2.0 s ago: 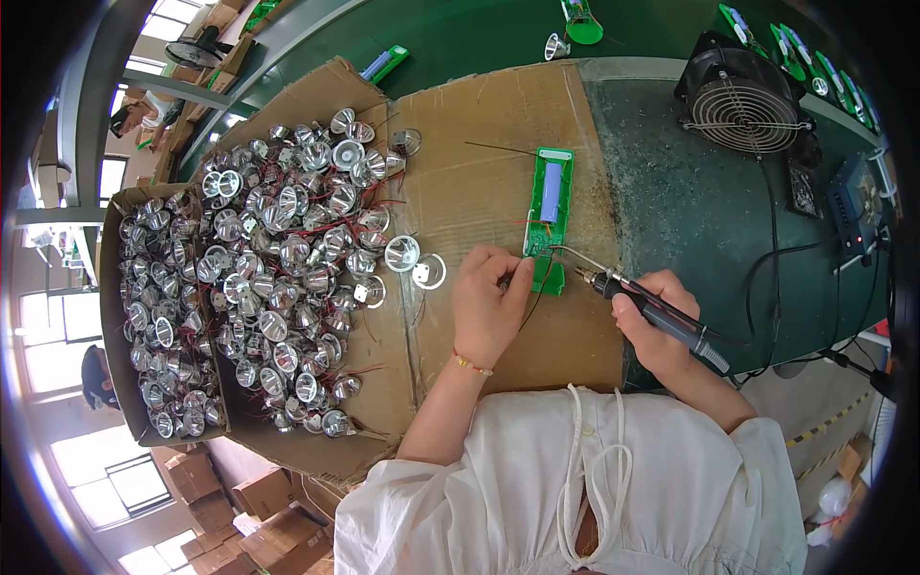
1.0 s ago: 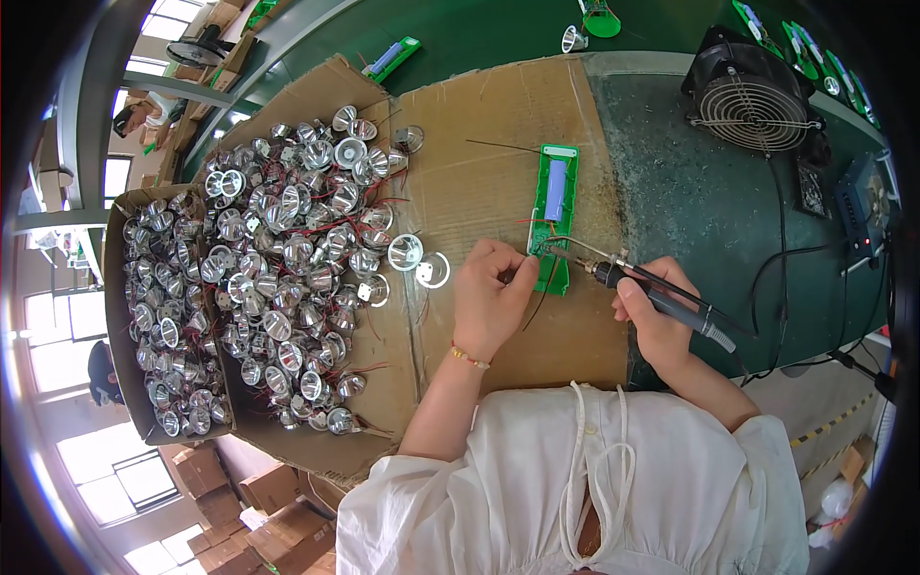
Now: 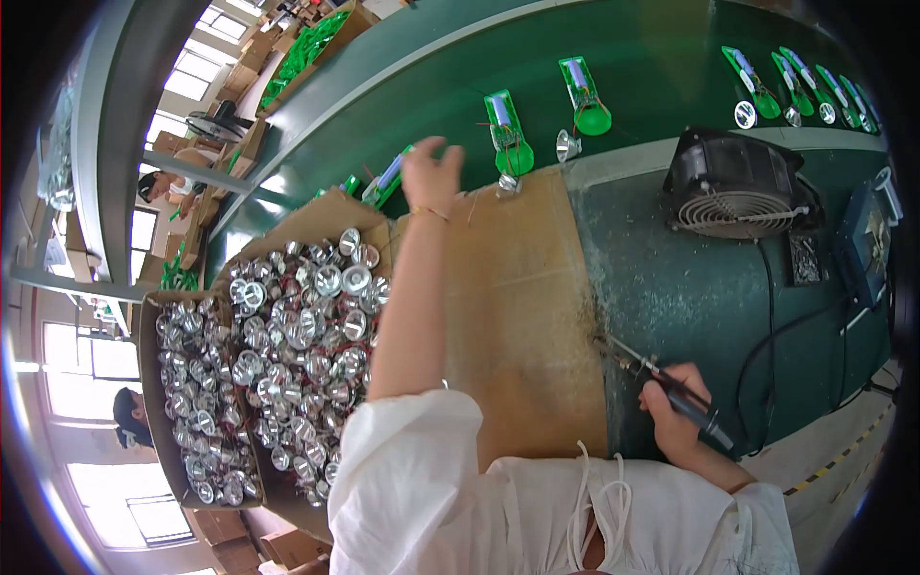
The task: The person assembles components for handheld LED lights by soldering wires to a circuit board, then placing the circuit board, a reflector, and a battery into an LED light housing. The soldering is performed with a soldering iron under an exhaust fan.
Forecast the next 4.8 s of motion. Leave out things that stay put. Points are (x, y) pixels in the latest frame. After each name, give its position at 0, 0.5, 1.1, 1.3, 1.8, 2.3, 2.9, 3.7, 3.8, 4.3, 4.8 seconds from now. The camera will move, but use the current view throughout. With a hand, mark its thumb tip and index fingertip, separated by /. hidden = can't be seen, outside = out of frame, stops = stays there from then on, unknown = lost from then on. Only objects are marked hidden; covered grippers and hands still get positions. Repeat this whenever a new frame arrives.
soldering iron: (678, 394) (680, 395) (687, 373) (689, 375) (687, 380) (688, 384) (690, 388) (638, 426) (640, 428) (654, 430) (640, 438)
green light housing with battery: (387, 177) (422, 180) (546, 358) (541, 367) stops
silver reflector with wires: (432, 390) (432, 390) (432, 390) (437, 387) (446, 381) (455, 375) hidden hidden hidden hidden hidden
left hand: (451, 155)/(435, 147) (445, 171)/(405, 142) (562, 342)/(509, 301) (494, 369)/(452, 330) (445, 361)/(447, 353) (462, 374)/(458, 351) (485, 375)/(480, 373) (530, 395)/(524, 398) (528, 396)/(522, 399) (522, 401)/(520, 404) (536, 406)/(531, 405)
right hand: (646, 385)/(658, 380) (649, 382)/(662, 375) (662, 361)/(666, 360) (670, 360)/(670, 361) (660, 362)/(666, 359) unknown

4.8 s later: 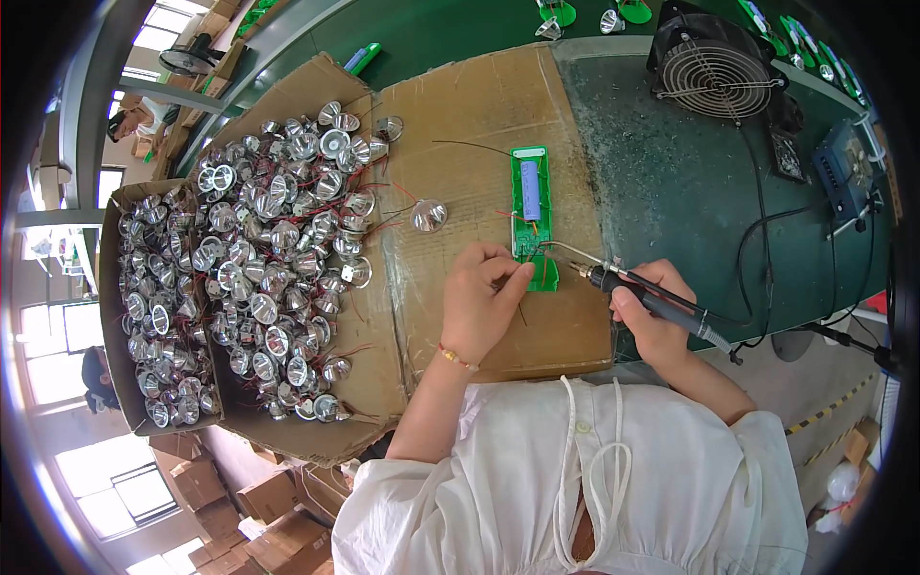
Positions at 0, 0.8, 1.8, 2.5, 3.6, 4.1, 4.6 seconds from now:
soldering iron: (647, 298) (664, 284) (691, 272) (694, 253) (660, 301) (668, 296) (669, 299)
green light housing with battery: (361, 59) (361, 59) (367, 56) (520, 184) (533, 220) stops
silver reflector with wires: (428, 216) (428, 216) (428, 216) (428, 216) (519, 319) stops
left hand: (528, 267)/(521, 269) (530, 267)/(521, 270) (413, 45)/(392, 31) (542, 179)/(495, 129) (532, 268)/(523, 269) (533, 264)/(523, 273) (521, 272)/(520, 276)
right hand: (617, 286)/(627, 281) (646, 274)/(655, 270) (661, 258)/(670, 251) (672, 235)/(675, 234) (623, 293)/(634, 284) (641, 286)/(650, 279) (635, 288)/(644, 282)

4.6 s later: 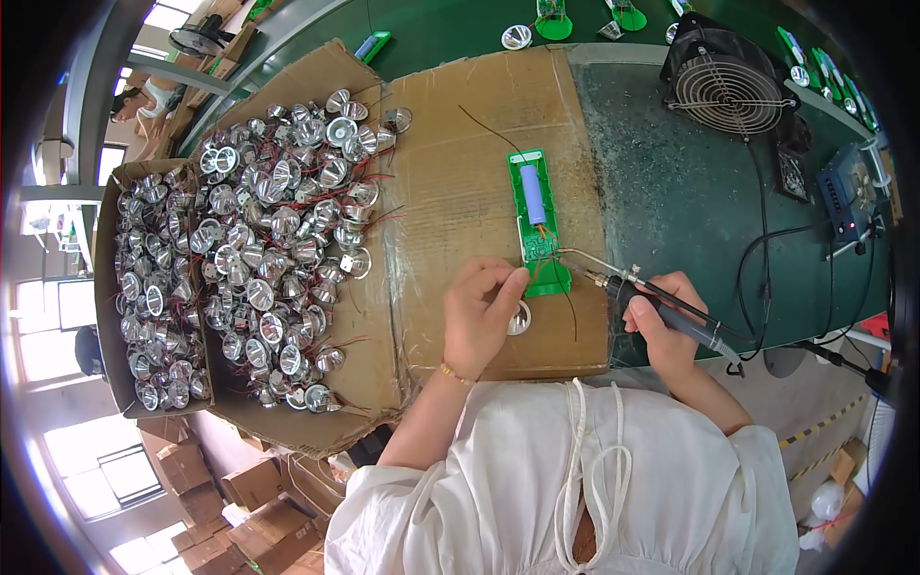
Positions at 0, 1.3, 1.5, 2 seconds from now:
soldering iron: (667, 309) (690, 275) (694, 274) (695, 290)
green light housing with battery: (538, 221) (531, 206) (493, 57) (497, 5)
green light housing with battery: (369, 47) (369, 47) (369, 47) (403, 9)
silver reflector with wires: (516, 318) (540, 309) (504, 114) (468, 44)
left hand: (522, 273)/(520, 277) (521, 250)/(514, 258) (484, 73)/(472, 75) (406, 30)/(385, 18)
right hand: (635, 296)/(643, 290) (668, 252)/(675, 250) (661, 252)/(670, 251) (653, 274)/(668, 267)

